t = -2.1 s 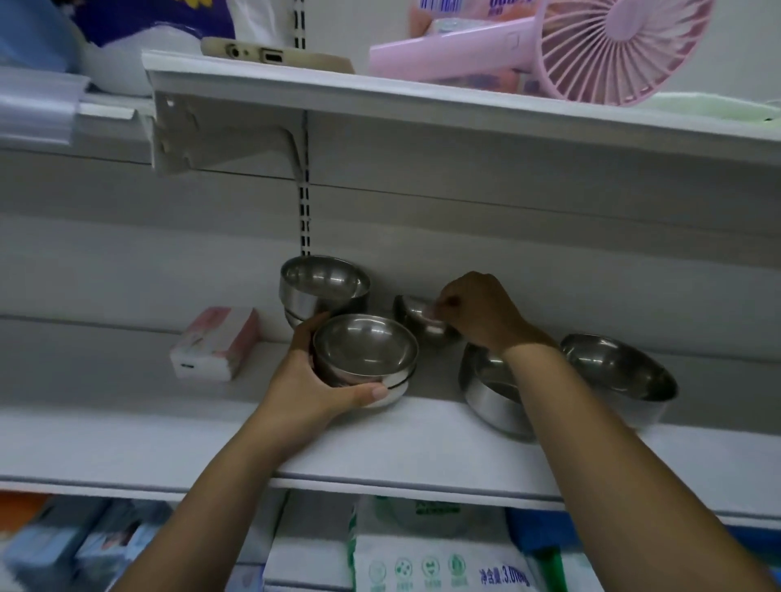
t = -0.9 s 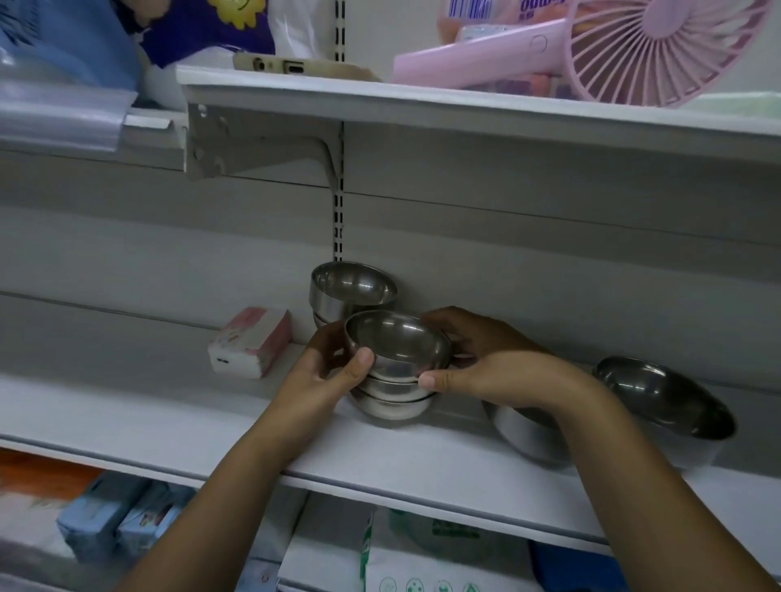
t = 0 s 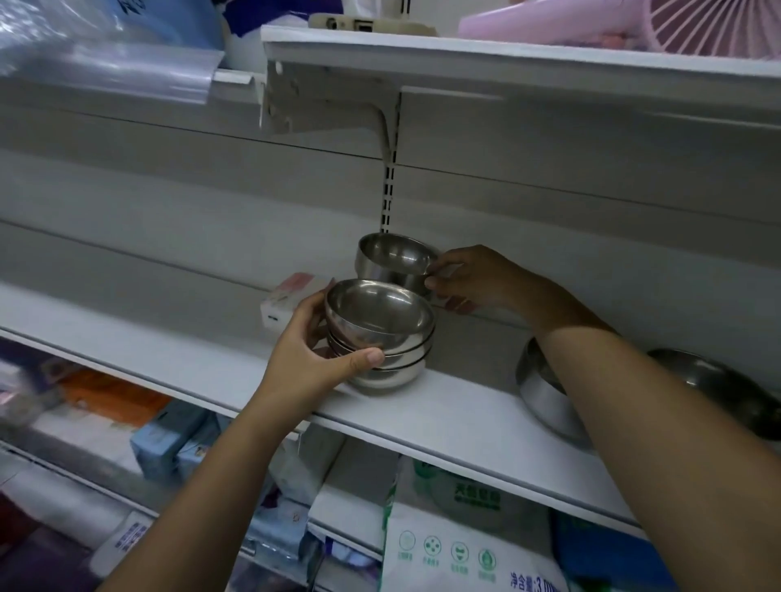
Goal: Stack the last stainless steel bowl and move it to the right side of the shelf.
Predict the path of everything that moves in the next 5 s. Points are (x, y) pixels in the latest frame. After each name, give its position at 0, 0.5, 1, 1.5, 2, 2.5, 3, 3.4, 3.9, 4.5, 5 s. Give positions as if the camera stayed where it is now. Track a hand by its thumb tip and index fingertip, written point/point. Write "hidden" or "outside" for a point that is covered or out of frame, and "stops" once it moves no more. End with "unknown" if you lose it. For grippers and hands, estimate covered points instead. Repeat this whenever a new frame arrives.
stack of small steel bowls: (379, 363) (359, 357) (352, 344) (339, 349) (304, 330) (254, 312) (281, 315) (332, 347) (336, 353) (405, 367) outside
small shallow steel bowl: (379, 316) (360, 314) (354, 305) (342, 306) (303, 291) (260, 277) (295, 277) (346, 320) (351, 327) (424, 334) outside
small shallow steel bowl: (368, 287) (368, 287) (368, 287) (368, 287) (368, 287) (377, 281) (330, 227) (331, 279) (340, 288) (416, 286) outside
deep steel bowl: (395, 261) (397, 263) (477, 266) (482, 314) (475, 314) (488, 310) stops
left hand: (380, 361)/(347, 289) (379, 362)/(330, 279) (378, 347)/(323, 277) (369, 345)/(312, 281) (324, 325)/(289, 276) (262, 311)/(251, 261) (282, 316)/(292, 258) (334, 352)/(356, 279) (325, 315)/(352, 273) (398, 319)/(420, 276) outside
right hand: (422, 283)/(424, 275) (427, 273)/(433, 275) (507, 280)/(513, 285) (503, 319)/(512, 316) (458, 301)/(472, 283) (376, 302)/(394, 304) (378, 256)/(388, 265) (378, 329)/(389, 308) (337, 376)/(410, 342) (408, 392)/(512, 342) outside

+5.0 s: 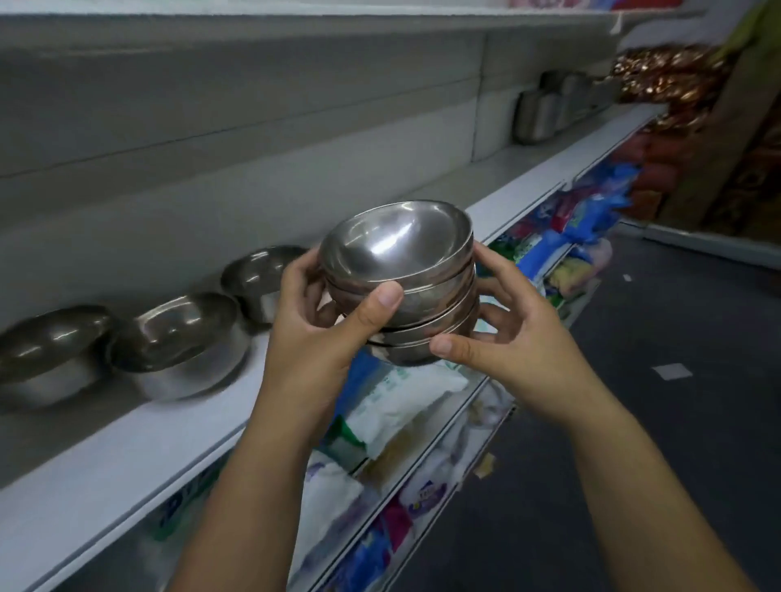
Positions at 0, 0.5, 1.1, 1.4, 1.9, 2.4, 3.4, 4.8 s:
stack of small steel bowls: (412, 338) (621, 278) (692, 169) (726, 164) (755, 136) (709, 113) (660, 103) (617, 96)
small shallow steel bowl: (404, 300) (625, 248) (702, 146) (737, 143) (763, 119) (713, 99) (661, 93) (618, 88)
small shallow steel bowl: (398, 248) (621, 215) (708, 124) (744, 124) (764, 102) (712, 86) (656, 84) (615, 81)
left hand: (392, 295)/(345, 246) (639, 231)/(583, 204) (712, 133)/(673, 125) (748, 129)/(715, 122) (777, 105)/(741, 102) (724, 83)/(697, 84) (666, 89)/(653, 90) (624, 80)/(619, 82)
right hand: (438, 348)/(463, 237) (644, 284)/(665, 223) (715, 161)/(736, 142) (740, 166)/(768, 141) (774, 136)/outside (718, 115)/(724, 95) (666, 104)/(662, 91) (614, 101)/(616, 100)

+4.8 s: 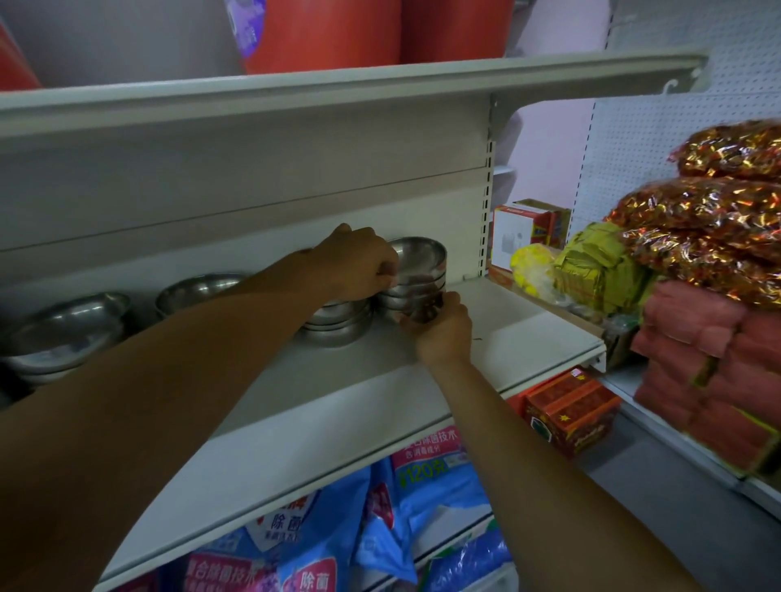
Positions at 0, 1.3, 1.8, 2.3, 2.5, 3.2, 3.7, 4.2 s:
stack of small steel bowls: (411, 300) (394, 308) (394, 308) (394, 308) hidden hidden hidden hidden
small shallow steel bowl: (412, 282) (392, 287) (392, 287) (392, 287) hidden hidden hidden hidden
small shallow steel bowl: (414, 259) (391, 260) (391, 260) (391, 260) hidden hidden hidden hidden
left hand: (393, 272)/(391, 273) (348, 313)/(351, 301) (41, 526)/(64, 436) unknown
right hand: (394, 316)/(428, 305) (378, 358)/(397, 330) (160, 484)/(209, 388) outside unknown

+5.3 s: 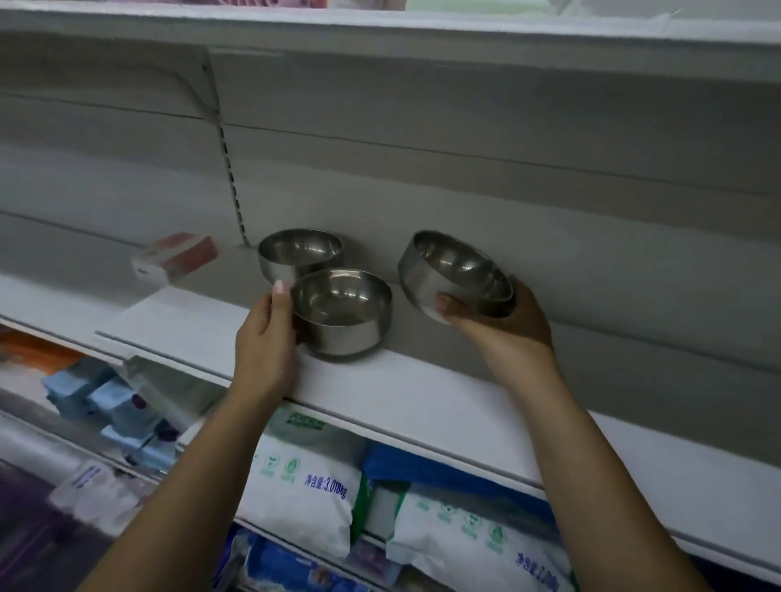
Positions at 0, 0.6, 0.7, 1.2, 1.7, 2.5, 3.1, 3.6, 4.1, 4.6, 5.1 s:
deep steel bowl: (300, 255) (300, 255) (300, 255) (300, 255) (300, 255) (368, 252) (390, 261) (389, 263) (505, 312) outside hidden
deep steel bowl: (342, 312) (359, 336) (359, 339) (364, 341) (366, 338) (364, 340) (364, 343) (364, 345) (465, 414) outside outside
deep steel bowl: (454, 280) (374, 286) (376, 287) (382, 290) (379, 290) (373, 309) (371, 313) (371, 315) (480, 377) outside hidden
left hand: (282, 280)/(307, 292) (278, 301)/(322, 305) (276, 300)/(319, 309) (282, 296)/(319, 314) (307, 272)/(287, 245) (315, 252)/(330, 208) (324, 281)/(339, 248) (330, 280)/(341, 250) (445, 335)/(450, 292) outside unknown
right hand: (433, 306)/(468, 273) (339, 320)/(389, 271) (338, 320)/(394, 269) (339, 329)/(419, 278) (339, 332)/(414, 280) (331, 330)/(413, 273) (345, 330)/(413, 279) (342, 330)/(413, 281) (460, 403)/(532, 339) outside unknown

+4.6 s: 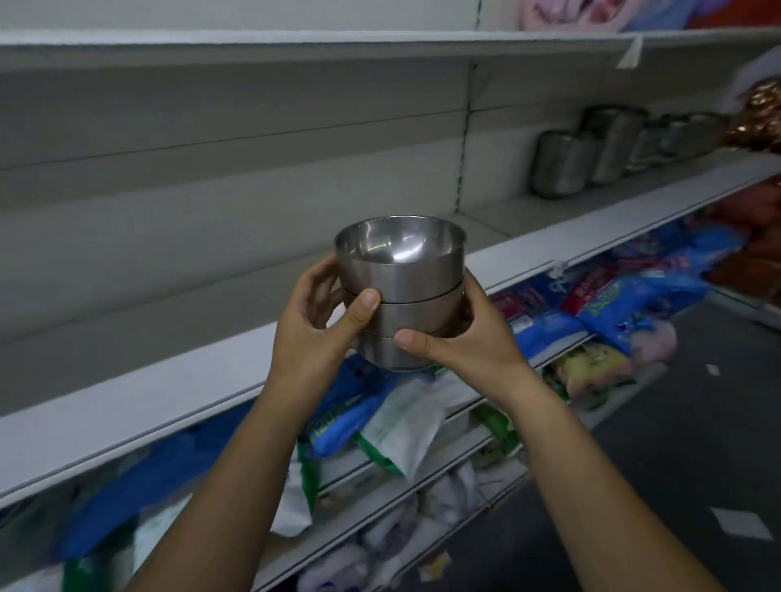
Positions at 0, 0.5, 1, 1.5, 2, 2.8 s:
deep steel bowl: (400, 258) (606, 236) (621, 169) (576, 162) (536, 154) (535, 151)
deep steel bowl: (402, 352) (597, 317) (614, 226) (573, 207) (542, 196) (541, 192)
deep steel bowl: (403, 317) (599, 287) (617, 206) (574, 190) (539, 181) (538, 178)
left hand: (375, 297)/(347, 258) (590, 261)/(549, 224) (613, 178)/(594, 158) (579, 169)/(554, 154) (544, 164)/(516, 147) (535, 174)/(513, 152)
right hand: (400, 339)/(427, 267) (595, 310)/(624, 252) (607, 223)/(637, 176) (570, 207)/(588, 172) (541, 195)/(544, 161) (540, 186)/(546, 157)

